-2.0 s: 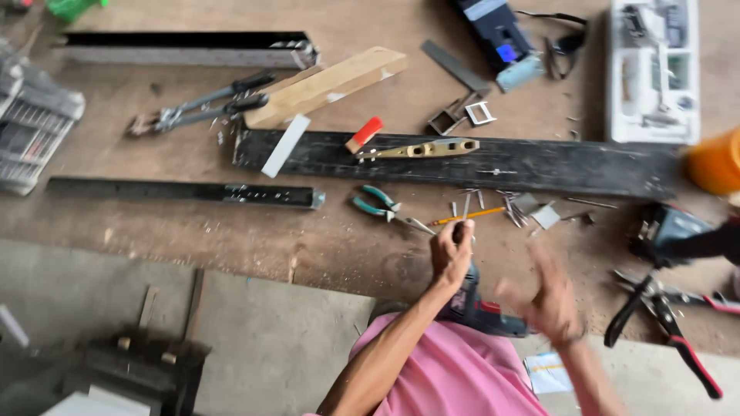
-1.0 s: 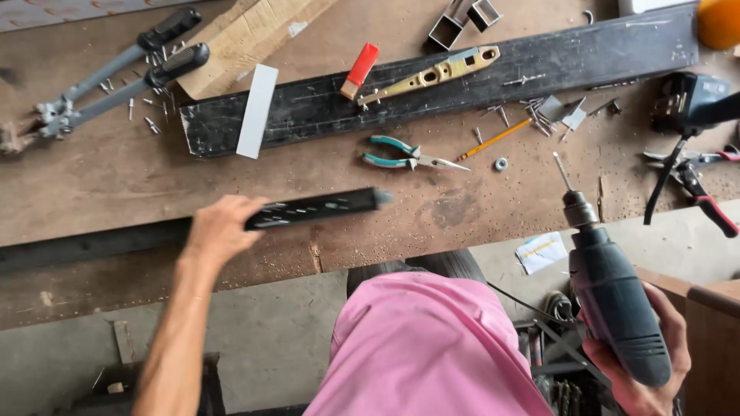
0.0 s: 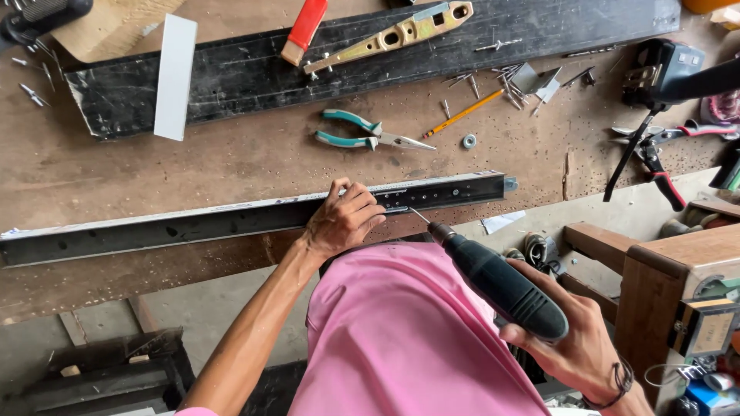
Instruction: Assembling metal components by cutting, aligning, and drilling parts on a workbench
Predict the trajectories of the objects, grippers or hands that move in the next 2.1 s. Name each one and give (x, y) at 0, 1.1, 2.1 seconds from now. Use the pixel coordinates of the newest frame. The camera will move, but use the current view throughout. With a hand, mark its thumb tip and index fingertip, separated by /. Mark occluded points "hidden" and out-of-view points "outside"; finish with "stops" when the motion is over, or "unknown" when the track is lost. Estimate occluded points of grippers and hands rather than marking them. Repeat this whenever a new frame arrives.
blue-gray corded drill: (503, 283) (443, 258) (433, 251)
black aluminum tube with white label: (260, 218) (246, 208) (237, 204)
flat metal strip with holes: (510, 184) (489, 177) (478, 173)
left hand: (385, 216)/(381, 212) (378, 216)/(366, 213) (369, 202)/(360, 214)
right hand: (508, 334)/(513, 266) (450, 302)/(450, 233) (444, 287)/(441, 222)

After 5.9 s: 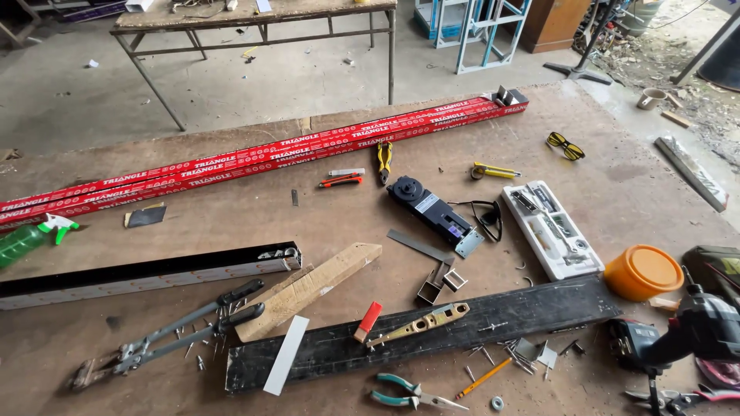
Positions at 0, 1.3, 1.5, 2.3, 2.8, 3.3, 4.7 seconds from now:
right hand: (552, 405)/(549, 355) outside outside outside outside outside outside

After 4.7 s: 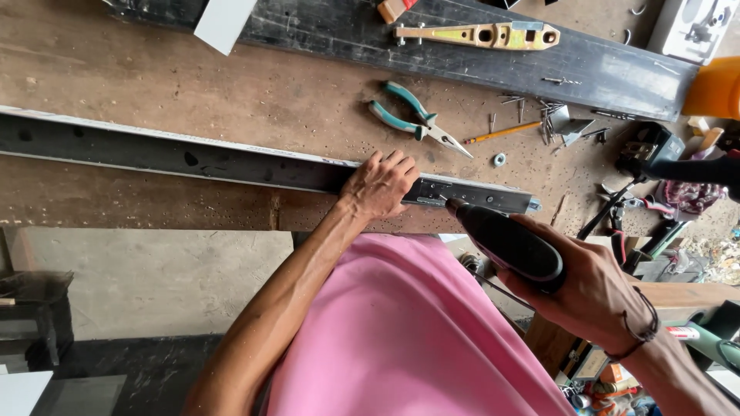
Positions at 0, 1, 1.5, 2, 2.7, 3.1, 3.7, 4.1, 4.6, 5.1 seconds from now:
blue-gray corded drill: (509, 243) (647, 278) (648, 353) (624, 303) (574, 201) (567, 209) stops
black aluminum tube with white label: (260, 165) (291, 168) (341, 171) (371, 181) (324, 178) (316, 197) (318, 201) (432, 234) outside outside
flat metal strip with holes: (534, 203) (547, 203) (554, 202) (550, 206) (522, 205) (527, 217) (537, 239) (607, 276) hidden hidden
left hand: (408, 203)/(411, 170) (424, 209)/(414, 174) (433, 189)/(428, 168) (434, 209)/(439, 172) (393, 204)/(408, 176) (386, 224)/(400, 195) (387, 229)/(399, 197) (442, 267)/(421, 205) (300, 391)/(345, 327) (323, 390)/(339, 346)
right hand: (508, 277)/(513, 218) (637, 331)/(643, 245) (697, 378)/(672, 325) (676, 337)/(636, 303) (540, 224)/(592, 203) (505, 226)/(494, 227) (510, 230)/(504, 245) (660, 313)/(651, 252) outside outside

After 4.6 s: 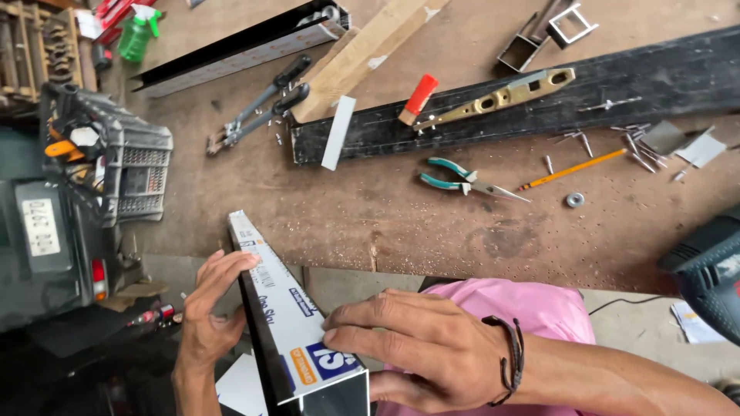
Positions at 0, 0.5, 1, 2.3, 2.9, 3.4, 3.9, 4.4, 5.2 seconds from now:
black aluminum tube with white label: (283, 312) (278, 312) (291, 300) (366, 224) (386, 226) (359, 223) (355, 222) (351, 224) (347, 223)
black cordless impact driver: outside outside outside outside outside outside (633, 328) (519, 277) (502, 265)
flat metal strip with holes: hidden hidden hidden (582, 241) (582, 239) (578, 240) (565, 237) (559, 239) (543, 232)
left hand: (249, 292)/(254, 263) (257, 295)/(255, 272) (263, 285)/(263, 262) (437, 247)/(434, 218) (446, 245)/(443, 217) (453, 247)/(447, 220) (454, 246)/(446, 221) (460, 250)/(452, 225) (458, 254)/(450, 223)
right hand: (368, 394)/(332, 340) (375, 398)/(336, 352) (393, 364)/(354, 328) (688, 246)/(718, 230) outside unknown

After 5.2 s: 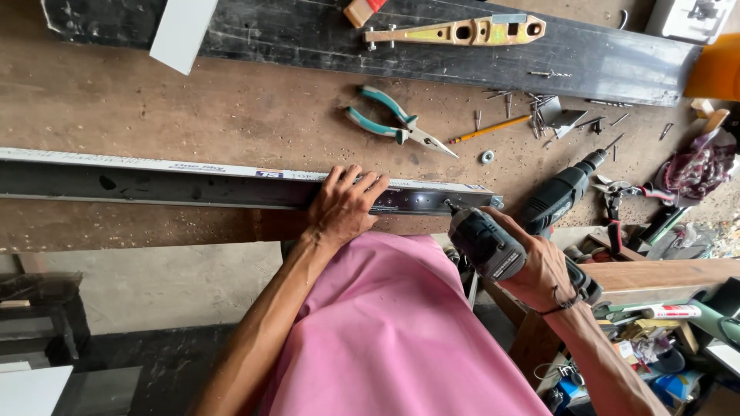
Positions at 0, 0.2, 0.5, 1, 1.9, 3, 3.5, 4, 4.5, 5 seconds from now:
black aluminum tube with white label: (249, 186) (248, 186) (248, 188) (279, 192) (276, 187) (101, 168) (116, 157) stops
black cordless impact driver: (491, 245) (495, 243) (493, 244) (633, 267) outside (715, 171) (715, 171) hidden hidden hidden
flat metal strip with holes: (497, 201) (495, 201) hidden hidden (506, 199) (426, 198) (457, 225) (450, 234) (453, 221) (452, 220)
left hand: (390, 216)/(385, 181) (389, 216)/(384, 182) (391, 213)/(384, 182) (432, 203)/(444, 199) (467, 219)/(457, 196) (275, 212)/(273, 170) (413, 215)/(406, 211) (444, 233)/(455, 210) (487, 186)/(483, 182) (465, 180)/(486, 184)
right hand: (490, 273)/(486, 208) (490, 266)/(485, 204) (490, 271)/(490, 208) (598, 265)/(629, 241) (732, 158)/outside (477, 206)/(485, 196) (491, 242)/(495, 234) (461, 255)/(463, 248) (446, 243)/(444, 244) (447, 239)/(445, 247)

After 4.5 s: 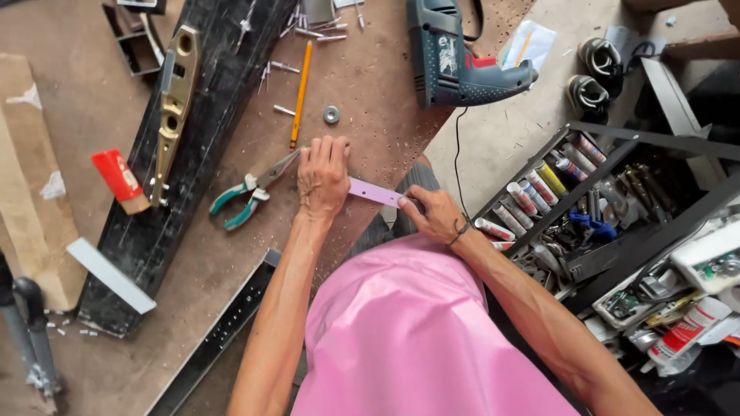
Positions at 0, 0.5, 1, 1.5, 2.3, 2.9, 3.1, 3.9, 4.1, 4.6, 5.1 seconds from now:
flat metal strip with holes: (372, 193) (372, 192) (371, 196) (370, 193) (372, 199) (372, 201) (375, 202) (366, 226) (365, 208) (368, 200) (364, 235)
left hand: (347, 148)/(346, 145) (337, 160)/(353, 141) (344, 136)/(347, 124) (342, 139)/(352, 126) (341, 147)/(346, 137) (352, 144)/(352, 124) (358, 145)/(355, 122) (302, 194)/(321, 218) (344, 167)/(333, 182) (347, 146)/(349, 128) (332, 248)/(329, 229)
right hand: (402, 203)/(405, 202) (397, 200)/(408, 204) (395, 204)/(405, 207) (395, 201)/(406, 206) (398, 205)/(412, 210) (397, 209)/(419, 220) (397, 210)/(420, 222) (407, 232)/(413, 230) (386, 219)/(398, 220) (383, 214)/(401, 219) (413, 237)/(415, 232)

